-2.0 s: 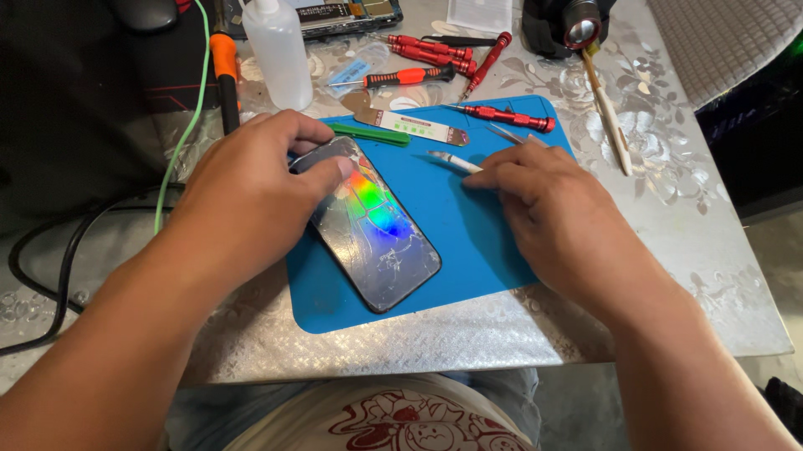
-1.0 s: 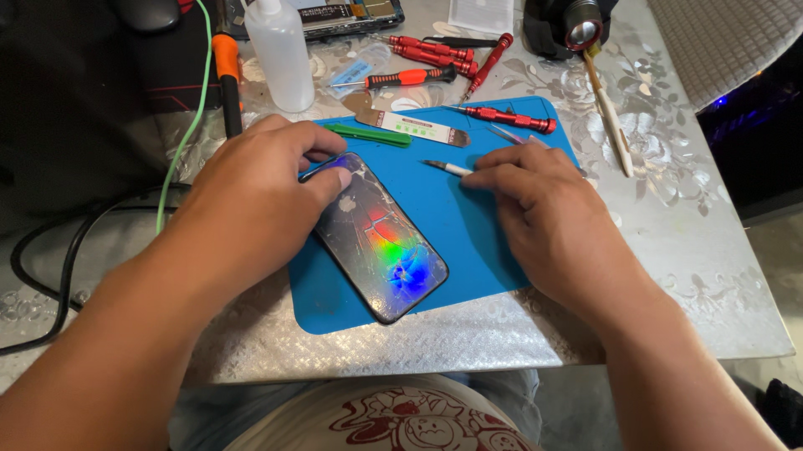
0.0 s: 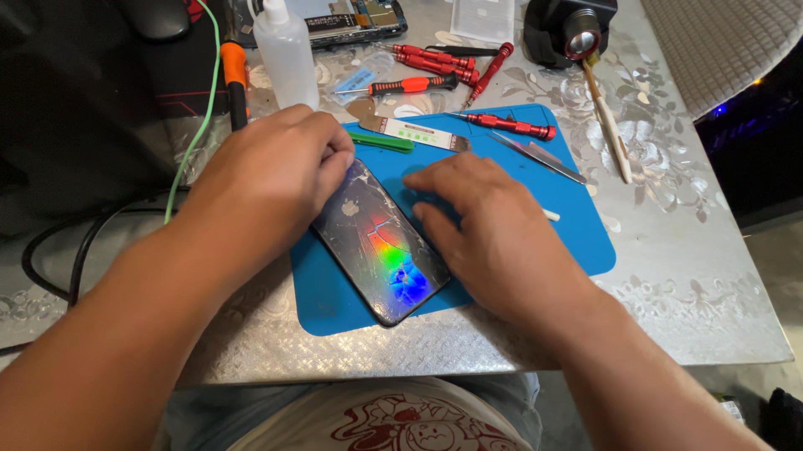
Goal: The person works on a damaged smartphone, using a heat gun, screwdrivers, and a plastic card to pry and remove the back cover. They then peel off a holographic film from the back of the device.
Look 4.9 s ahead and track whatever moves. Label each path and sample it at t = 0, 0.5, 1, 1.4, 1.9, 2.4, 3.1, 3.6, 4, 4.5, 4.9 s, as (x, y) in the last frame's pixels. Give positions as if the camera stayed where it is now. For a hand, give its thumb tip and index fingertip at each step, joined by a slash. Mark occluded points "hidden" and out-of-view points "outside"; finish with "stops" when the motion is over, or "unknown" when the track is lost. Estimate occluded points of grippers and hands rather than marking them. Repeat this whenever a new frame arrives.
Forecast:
small clear film scrap: hidden hidden hidden hidden hidden (379, 206) (453, 203) (496, 149) (392, 160) (347, 171) (288, 157)
left hand: (346, 166)/(337, 157) (343, 165)/(331, 158) (351, 165)/(336, 157) (364, 255)/(304, 133) (362, 254)/(291, 131) (361, 251)/(315, 146) (361, 249)/(320, 150) (355, 239)/(332, 146) (377, 193)/(369, 156) (333, 170)/(338, 160) (282, 152)/(279, 136)
right hand: (420, 214)/(413, 183) (384, 196)/(379, 165) (361, 170)/(357, 153) (352, 167)/(355, 155) (356, 173)/(361, 165) (397, 212)/(402, 204) (499, 186)/(484, 193) (515, 131)/(521, 117) (411, 154)/(410, 151) (405, 153)/(400, 139) (421, 164)/(413, 153)

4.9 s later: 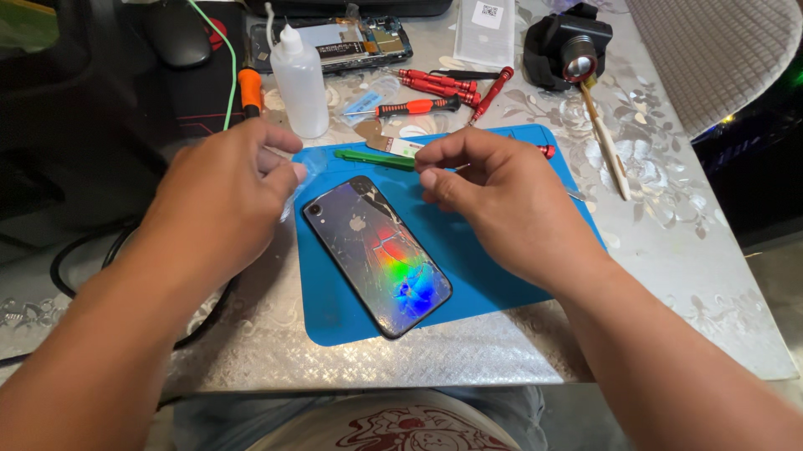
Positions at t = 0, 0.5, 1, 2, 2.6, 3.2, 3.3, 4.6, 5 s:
small clear film scrap: (304, 173) (315, 168) hidden hidden hidden hidden hidden (320, 163) (320, 163)
left hand: (298, 169)/(295, 154) (315, 170)/(302, 162) (336, 167)/(330, 155) (341, 197)/(337, 182) (348, 193)/(336, 187) (348, 245)/(322, 172) (352, 248)/(323, 165) (315, 198)/(311, 133) (324, 192)/(324, 159)
right hand: (428, 179)/(420, 168) (429, 183)/(423, 174) (429, 188)/(425, 181) (389, 298)/(383, 246) (387, 293)/(383, 242) (370, 202)/(364, 186) (357, 193)/(351, 178) (364, 220)/(355, 173) (369, 226)/(369, 172)

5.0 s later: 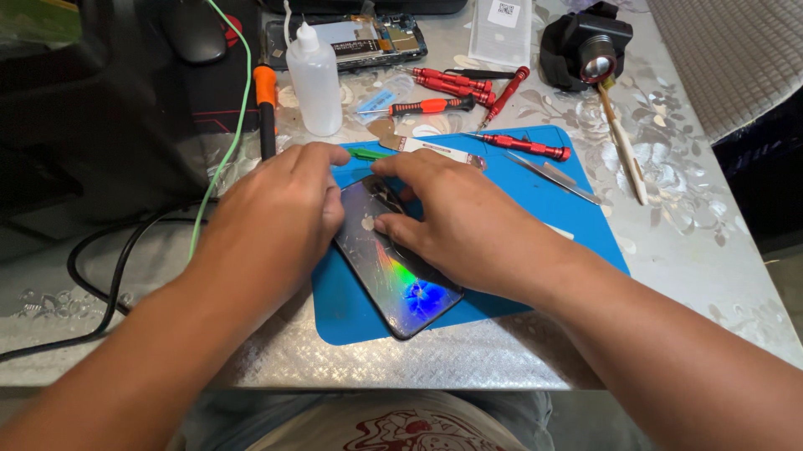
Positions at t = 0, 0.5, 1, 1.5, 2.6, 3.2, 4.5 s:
black iPhone with cracked back: (388, 258) (389, 257) (390, 258) (391, 258) (409, 220) (394, 214) (394, 234)
large clear holographic film: (390, 263) (392, 263) (393, 263) (393, 263) (409, 226) (393, 220) (393, 239)
left hand: (333, 192)/(333, 158) (336, 204)/(319, 203) (342, 205)/(325, 196) (337, 199)/(324, 191) (385, 167)/(381, 147) (364, 156)/(414, 161) (369, 163)/(433, 202)
right hand: (378, 227)/(378, 172) (383, 238)/(381, 184) (388, 239)/(391, 184) (390, 238)/(395, 181) (438, 165)/(423, 138) (430, 149)/(422, 123) (428, 174)/(443, 158)

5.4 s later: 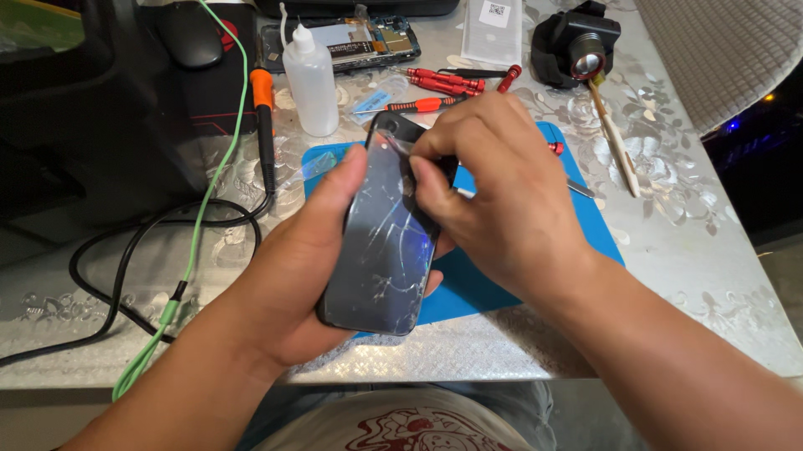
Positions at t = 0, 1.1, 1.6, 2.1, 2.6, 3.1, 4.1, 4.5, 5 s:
black iPhone with cracked back: (388, 225) (390, 214) (381, 205) (377, 190) (381, 182) (370, 178) (362, 177) (373, 188) (376, 187)
large clear holographic film: (386, 231) (388, 219) (377, 206) (376, 199) (381, 201) (371, 208) (365, 192) (375, 211) (371, 218)
left hand: (353, 149)/(423, 182) (347, 140)/(421, 169) (333, 133)/(399, 161) (326, 119)/(398, 138) (325, 114)/(407, 135) (313, 110)/(396, 128) (304, 114)/(385, 138) (333, 123)/(392, 142) (336, 129)/(389, 140)
right hand: (417, 176)/(429, 156) (415, 162)/(426, 156) (400, 200)/(403, 183) (396, 217)/(399, 199) (404, 229)/(408, 212) (404, 249)/(408, 233) (430, 200)/(480, 121) (373, 191)/(367, 129) (379, 206)/(378, 193)

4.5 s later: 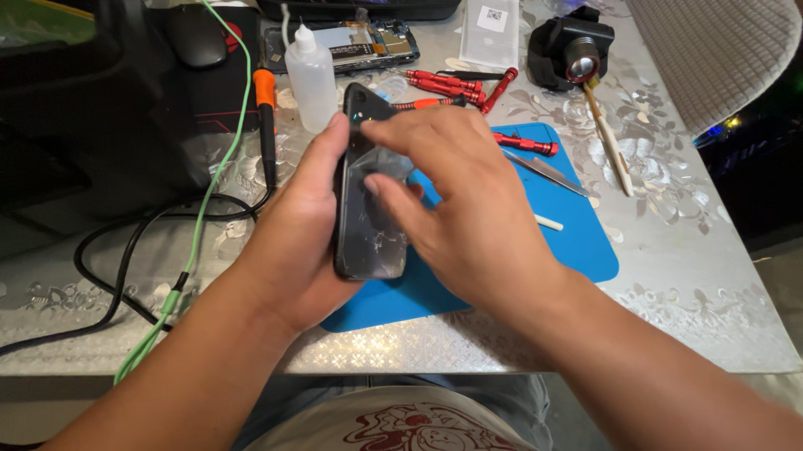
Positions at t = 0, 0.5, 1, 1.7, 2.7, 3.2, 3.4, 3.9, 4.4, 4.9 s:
black iPhone with cracked back: (373, 184) (375, 184) (363, 174) (372, 172) (375, 179) (359, 175) stops
large clear holographic film: (374, 207) (370, 214) (364, 209) (379, 206) (377, 212) (366, 221) (364, 222) (366, 226) (370, 234) (374, 241)
left hand: (333, 120)/(391, 139) (336, 126)/(389, 138) (317, 115)/(382, 128) (319, 111)/(408, 126) (324, 114)/(397, 135) (308, 111)/(384, 125) (303, 108)/(377, 120) (299, 115)/(371, 120) stops
right hand: (373, 187)/(367, 126) (379, 202)/(377, 190) (381, 239)/(378, 223) (417, 242)/(414, 191) (419, 193)/(416, 178) (408, 239)/(411, 224) (413, 246)/(410, 230) (413, 257)/(415, 245) (413, 270)/(416, 256) (420, 286)/(421, 268)

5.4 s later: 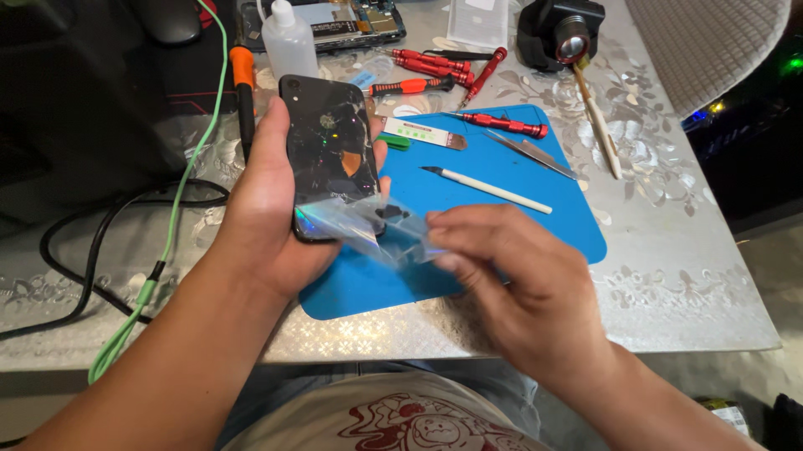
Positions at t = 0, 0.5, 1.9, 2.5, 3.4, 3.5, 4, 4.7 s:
large clear holographic film: (373, 228) (384, 228) (397, 191) (347, 205) (339, 233) (340, 233) (361, 243) (396, 243)
right hand: (443, 261)/(442, 243) (482, 259)/(473, 255) (499, 179)/(489, 150) (369, 231)/(353, 191) (363, 252)/(352, 236) (365, 256)/(358, 241) (394, 268)/(390, 252) (425, 267)/(422, 259)

